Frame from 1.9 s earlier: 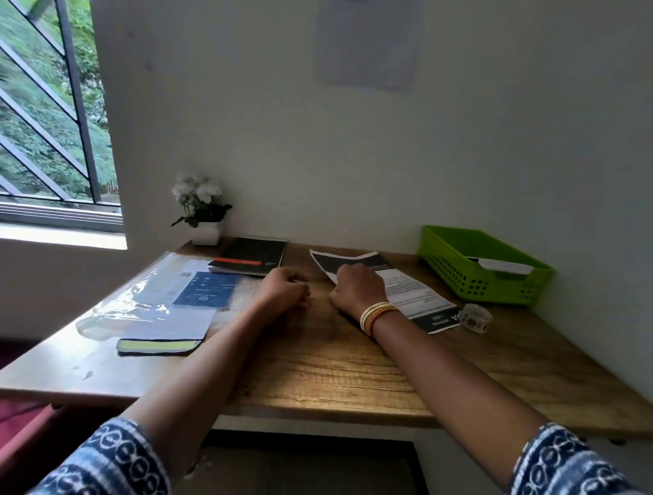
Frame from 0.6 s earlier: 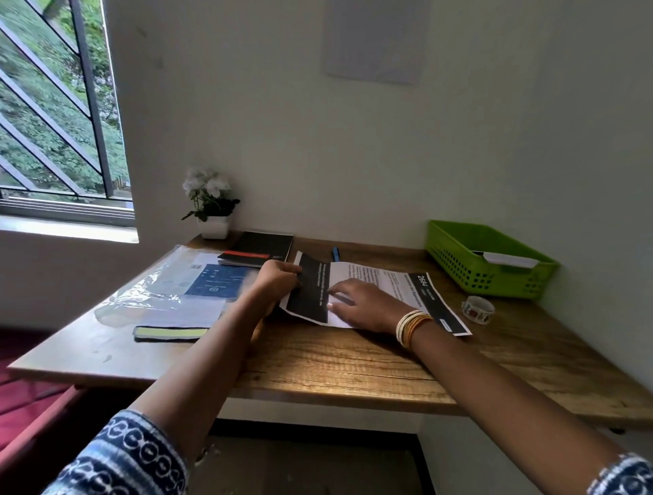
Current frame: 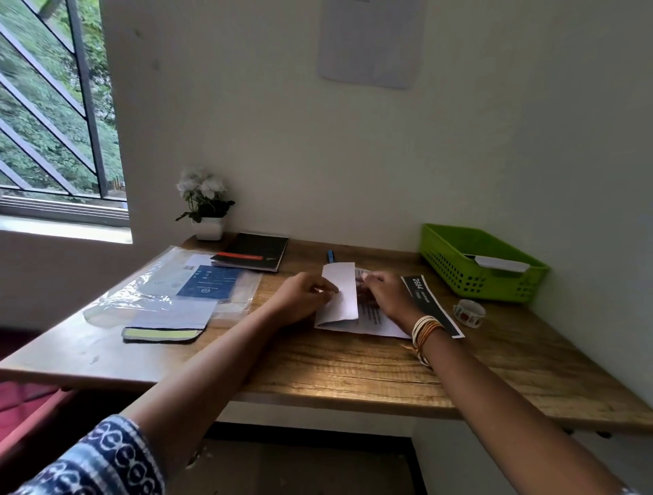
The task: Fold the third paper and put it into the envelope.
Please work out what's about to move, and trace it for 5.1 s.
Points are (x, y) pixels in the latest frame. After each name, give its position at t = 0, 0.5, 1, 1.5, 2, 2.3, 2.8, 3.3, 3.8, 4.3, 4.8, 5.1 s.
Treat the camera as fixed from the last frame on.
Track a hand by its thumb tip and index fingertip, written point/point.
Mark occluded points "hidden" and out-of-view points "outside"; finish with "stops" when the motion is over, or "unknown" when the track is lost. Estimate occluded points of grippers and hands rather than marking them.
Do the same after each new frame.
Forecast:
printed paper sheet: (375, 304) (372, 302) (371, 304) (367, 304) (365, 301) (369, 299) (377, 302) (368, 303) (379, 311) (389, 293) (360, 329) (360, 329)
left hand: (331, 290)/(339, 287) (330, 285)/(318, 262) (331, 261)/(327, 249) (341, 295)/(345, 294) (335, 280)/(337, 288) (349, 288)/(357, 271) (356, 313)/(364, 300) (352, 313)/(358, 294) (344, 310)/(342, 287) (335, 315)/(338, 302) (188, 324)/(196, 293) (136, 316)/(149, 295)
right hand: (363, 272)/(354, 282) (352, 292)/(349, 279) (346, 277)/(338, 291) (369, 296)/(375, 290) (368, 303)/(366, 297) (367, 281)/(357, 291) (384, 297)/(384, 302) (371, 297)/(367, 288) (391, 320)/(412, 305) (385, 303)/(397, 297) (238, 319)/(247, 304) (208, 327)/(209, 303)

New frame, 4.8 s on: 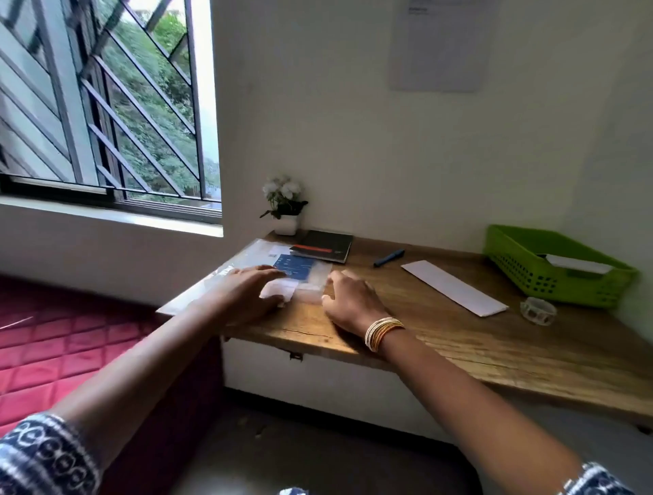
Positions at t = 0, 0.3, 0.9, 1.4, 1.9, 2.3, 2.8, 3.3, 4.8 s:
printed paper sheet: (453, 287) (453, 287) (453, 287) (453, 287) (453, 287) (453, 287) (453, 287) (453, 287) (439, 281)
white envelope: (276, 289) (276, 289) (253, 282) (243, 280) (257, 261) (303, 201) (356, 165) (337, 246) (333, 262)
left hand: (280, 296)/(285, 273) (242, 288)/(250, 273) (244, 265)/(245, 261) (243, 266)/(241, 262) (236, 267)/(244, 258) (281, 242)/(264, 257) (294, 198)/(302, 181) (318, 256)/(313, 241) (369, 278)/(379, 275)
right hand: (319, 295)/(326, 285) (296, 299)/(296, 281) (276, 295)/(274, 291) (239, 300)/(253, 288) (268, 251)/(271, 247) (361, 141)/(354, 143) (427, 140)/(415, 140) (389, 259)/(378, 255) (420, 282)/(436, 268)

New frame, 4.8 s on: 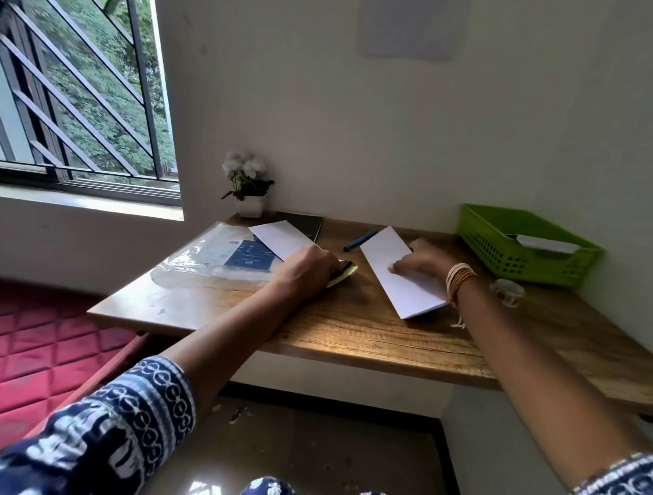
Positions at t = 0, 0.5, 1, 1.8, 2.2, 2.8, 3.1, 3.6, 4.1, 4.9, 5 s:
printed paper sheet: (402, 270) (382, 290) (363, 289) (343, 291) (342, 274) (338, 271) (338, 268) hidden hidden hidden hidden
white envelope: (296, 248) (290, 246) (295, 244) (294, 244) (304, 241) (317, 240) (323, 240) (337, 246) (330, 249) (337, 255) (336, 256)
left hand: (334, 264)/(345, 260) (329, 263)/(337, 265) (335, 261)/(334, 257) (331, 261)/(331, 254) (321, 263)/(320, 260) (325, 260)/(325, 257) (329, 260)/(331, 258) (334, 266)/(339, 263) (336, 265)/(336, 261) (347, 281)/(351, 273) (348, 282)/(352, 272)
right hand: (387, 267)/(405, 251) (370, 290)/(372, 265) (362, 296)/(360, 296) (359, 294)/(364, 283) (363, 281)/(370, 273) (358, 273)/(359, 267) (355, 270)/(354, 259) (362, 266)/(362, 253) (369, 287)/(355, 264) (365, 281)/(362, 278) (365, 280)/(363, 278)

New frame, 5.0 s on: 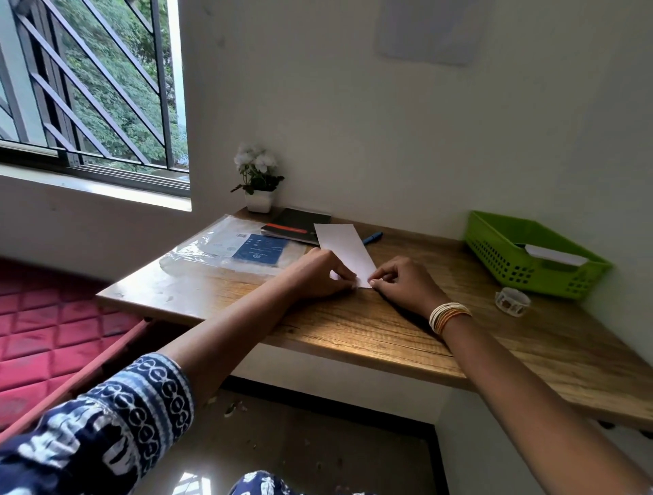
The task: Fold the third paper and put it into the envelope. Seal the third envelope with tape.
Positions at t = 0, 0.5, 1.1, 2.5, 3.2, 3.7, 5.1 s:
white envelope: (344, 254) (349, 245) (352, 205) (380, 279) stops
patterned tape roll: (512, 301) (512, 301) (512, 301) (512, 301) (508, 304) (419, 250) (465, 283)
left hand: (354, 281)/(358, 272) (363, 281)/(356, 269) (312, 206)/(310, 217) (419, 285)/(417, 274) (423, 288)/(421, 276) (418, 257)/(414, 247) (457, 276)/(476, 276)
right hand: (371, 280)/(369, 278) (364, 261)/(367, 259) (390, 220)/(390, 226) (517, 250)/(521, 249) (505, 297)/(508, 287) (423, 260)/(423, 245) (501, 246)/(506, 245)

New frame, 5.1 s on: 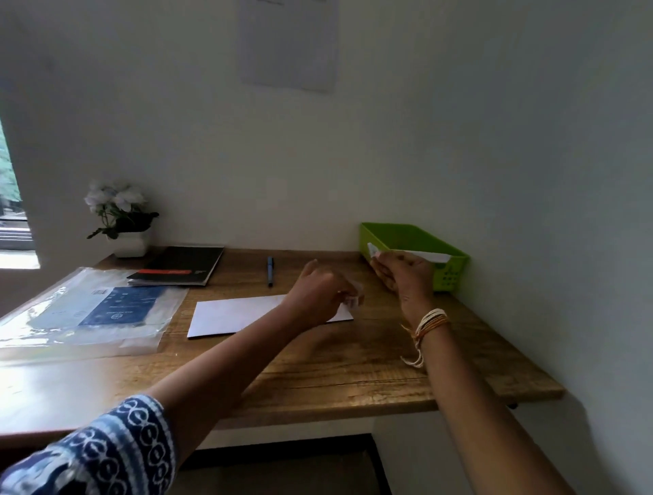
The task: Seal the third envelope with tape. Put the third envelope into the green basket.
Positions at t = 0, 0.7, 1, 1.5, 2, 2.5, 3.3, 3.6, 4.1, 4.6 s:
white envelope: (269, 315) (269, 315) (269, 315) (269, 315) (269, 315) (269, 315) (283, 279) (328, 260) (427, 234) (418, 247)
patterned tape roll: (353, 298) (374, 309) stops
small piece of patterned tape: (373, 250) (332, 279) (328, 294) (326, 295) (328, 298) (328, 297) (288, 217) (305, 208) hidden hidden
left hand: (344, 293)/(362, 289) (313, 309)/(316, 293) (313, 310)/(316, 293) (313, 310)/(321, 293) (313, 302)/(327, 300) (306, 312)/(298, 289) (280, 242)/(276, 254) (316, 238)/(309, 245) (395, 232)/(395, 232) (387, 243)/(390, 250)
right hand: (378, 256)/(381, 256) (339, 282)/(339, 280) (335, 293)/(335, 293) (335, 297)/(333, 296) (344, 295)/(336, 297) (350, 298)/(334, 303) (301, 278)/(313, 271) (332, 266)/(335, 264) (425, 229)/(424, 226) (416, 237)/(421, 240)

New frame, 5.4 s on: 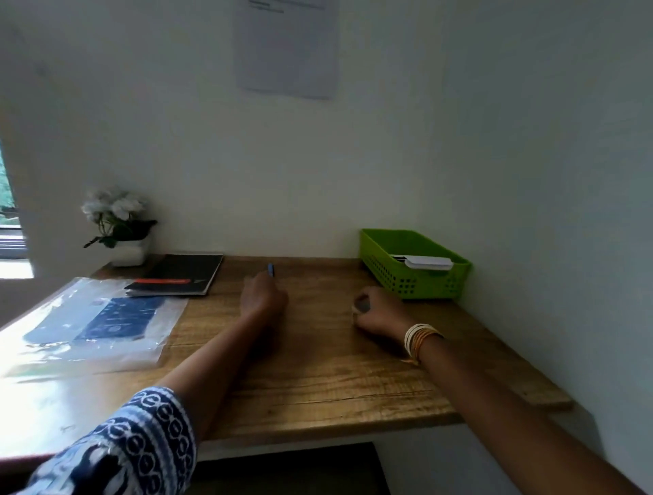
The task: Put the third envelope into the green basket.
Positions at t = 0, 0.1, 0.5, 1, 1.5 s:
patterned tape roll: (361, 307) (350, 302) (340, 273) (339, 268) (344, 267)
blue pen: (270, 272) (270, 271) (274, 268) (284, 272) (316, 262)
left hand: (278, 290)/(273, 280) (282, 286)/(271, 278) (276, 282)/(271, 276) (286, 282)/(277, 277) (321, 272)/(314, 268)
right hand: (349, 315)/(355, 302) (341, 305)/(349, 296) (334, 274)/(341, 270) (334, 272)/(347, 261) (339, 269)/(344, 268)

